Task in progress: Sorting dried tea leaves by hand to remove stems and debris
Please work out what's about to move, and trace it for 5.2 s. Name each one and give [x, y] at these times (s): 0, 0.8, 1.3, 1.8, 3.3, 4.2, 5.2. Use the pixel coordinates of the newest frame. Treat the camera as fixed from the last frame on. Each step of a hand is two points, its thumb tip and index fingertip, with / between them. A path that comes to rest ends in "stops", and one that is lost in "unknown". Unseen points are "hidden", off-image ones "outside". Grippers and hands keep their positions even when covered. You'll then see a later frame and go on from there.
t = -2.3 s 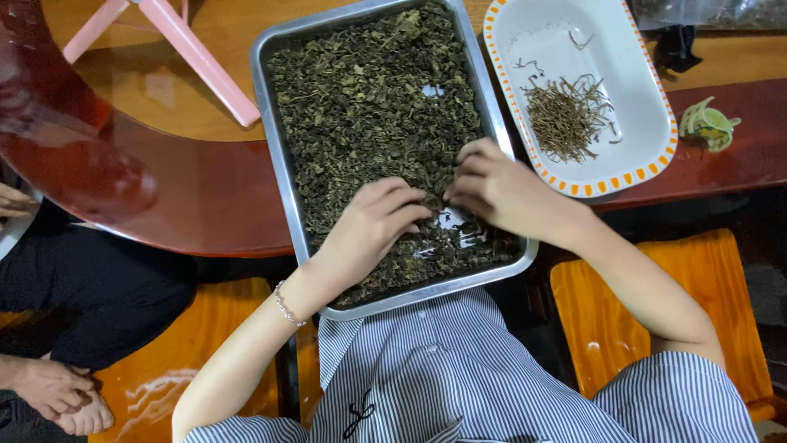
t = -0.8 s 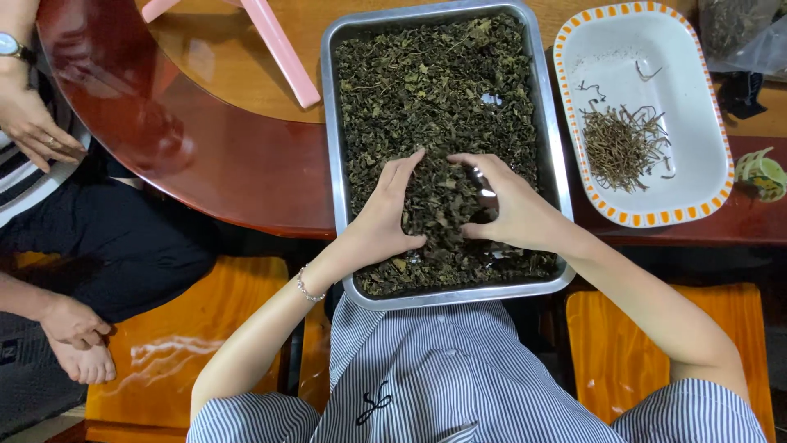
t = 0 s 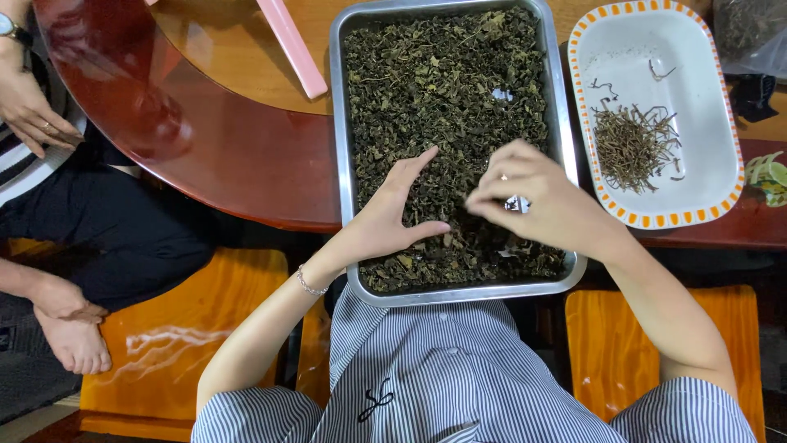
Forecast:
left hand: [448, 228]/[437, 144] [442, 228]/[440, 144] [443, 229]/[441, 144] [445, 228]/[446, 145] [413, 206]/[435, 138] [397, 154]/[424, 132] [424, 194]/[430, 165]
right hand: [473, 212]/[475, 208] [475, 198]/[472, 192] [474, 202]/[476, 199] [520, 178]/[509, 178] [466, 201]/[459, 192] [486, 193]/[479, 175] [457, 181]/[460, 177]

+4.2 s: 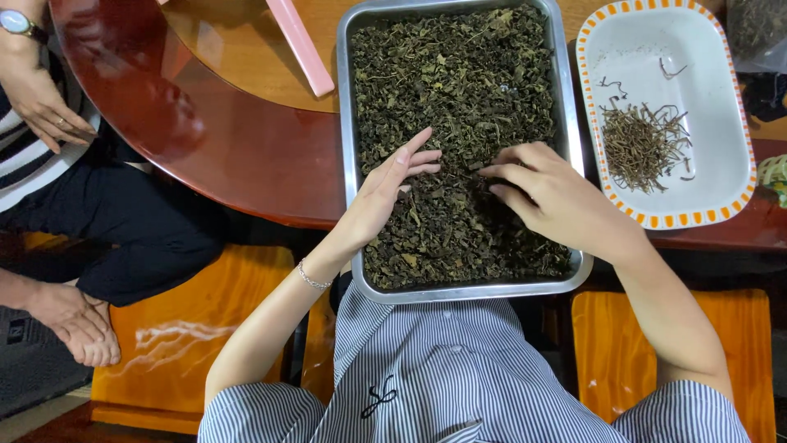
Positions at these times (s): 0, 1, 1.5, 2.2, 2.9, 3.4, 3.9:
thin brown tea stem: hidden hidden hidden [475, 209] [491, 232] hidden hidden
left hand: [402, 151]/[430, 130] [429, 192]/[436, 163] [428, 192]/[437, 161] [471, 210]/[469, 207] [484, 230]/[485, 226] [439, 225]/[437, 180] [441, 258]/[431, 176]
right hand: [492, 191]/[485, 173] [463, 179]/[466, 176] [461, 178]/[469, 178] [477, 215]/[486, 210] [493, 236]/[498, 234] [618, 146]/[638, 109] [509, 176]/[516, 152]

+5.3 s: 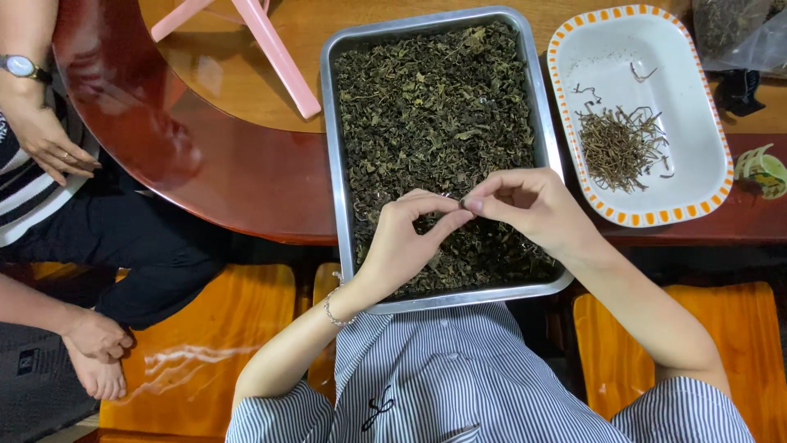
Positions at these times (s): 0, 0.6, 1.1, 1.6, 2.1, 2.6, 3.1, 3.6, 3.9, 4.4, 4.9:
handful of dried tea leaves: hidden hidden hidden hidden hidden hidden hidden [447, 215] [439, 196] [442, 189] [422, 201]
thin brown tea stem: [466, 206] [540, 171] hidden hidden hidden hidden hidden hidden hidden hidden hidden
thin brown tea stem: hidden hidden hidden hidden [483, 178] [462, 204] [609, 136] hidden hidden hidden hidden
left hand: [467, 213]/[467, 215] [455, 223]/[452, 182] [450, 209]/[444, 178] [427, 210]/[430, 190] [414, 197]/[423, 178] [454, 201]/[454, 199] [393, 254]/[384, 203] [418, 255]/[416, 185] [436, 227]/[434, 165] [419, 196]/[435, 164] [419, 198]/[422, 193]
right hand: [466, 205]/[464, 205] [556, 170]/[550, 173] [505, 154]/[508, 153] [469, 178]/[473, 173] [487, 178]/[484, 181] [465, 202]/[468, 205] [615, 133]/[620, 136] [474, 251]/[476, 182] [453, 226]/[452, 162] [488, 177]/[468, 157] [465, 207]/[456, 195]

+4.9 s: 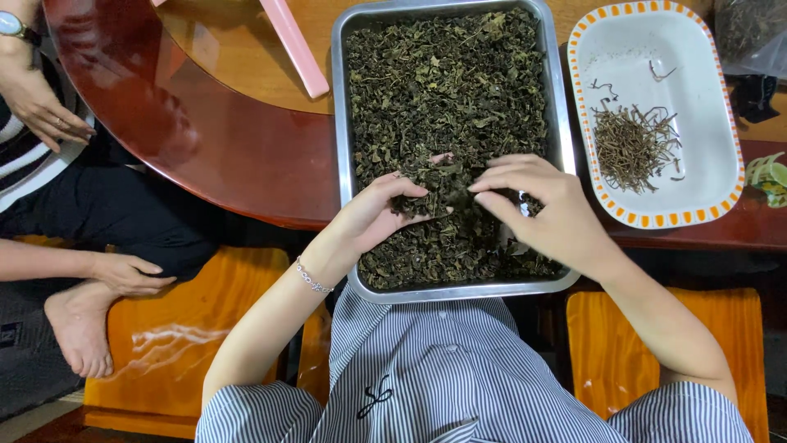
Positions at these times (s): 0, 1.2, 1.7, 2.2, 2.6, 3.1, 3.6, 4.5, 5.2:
left hand: [430, 188]/[432, 183] [415, 188]/[450, 162] [410, 187]/[446, 164] [408, 177]/[452, 158] [409, 174]/[451, 163] [410, 180]/[456, 158] [411, 181]/[456, 160] [410, 182]/[457, 163] [416, 185]/[456, 164]
right hand: [480, 200]/[471, 186] [451, 206]/[452, 194] [442, 204]/[434, 197] [437, 213]/[437, 215] [456, 192]/[455, 191] [462, 203]/[452, 193] [465, 191]/[457, 189] [468, 186]/[470, 183] [470, 184]/[480, 184]

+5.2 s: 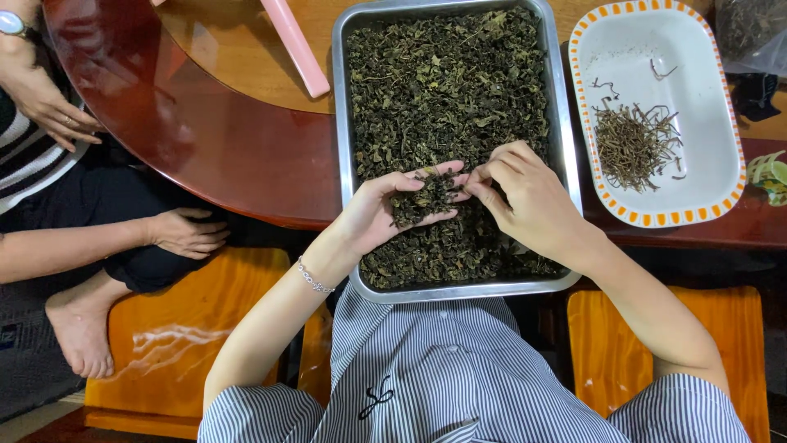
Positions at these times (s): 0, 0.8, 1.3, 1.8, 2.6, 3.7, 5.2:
left hand: [417, 185]/[456, 164] [415, 179]/[456, 164] [414, 176]/[455, 160] [408, 171]/[449, 156] [407, 172]/[448, 157] [410, 216]/[453, 164] [436, 182]/[463, 161]
right hand: [471, 183]/[480, 184] [468, 185]/[460, 186] [486, 178]/[478, 172] [473, 216]/[469, 205] [465, 211]/[460, 206] [455, 196]/[446, 188] [647, 136]/[643, 135]

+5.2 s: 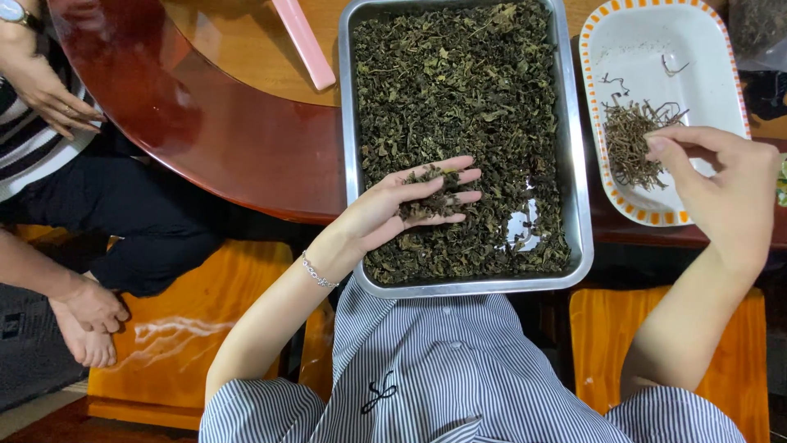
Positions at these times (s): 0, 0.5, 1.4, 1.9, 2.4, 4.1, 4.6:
left hand: [443, 180]/[470, 159] [430, 160]/[471, 161] [390, 135]/[467, 158] [402, 137]/[471, 156] [381, 128]/[466, 143] [463, 214]/[487, 194] [467, 220]/[486, 195]
right hand: [657, 137]/[653, 136] [451, 230]/[434, 219] [445, 185]/[443, 185] [477, 174]/[476, 173] [459, 202]/[456, 188] unknown

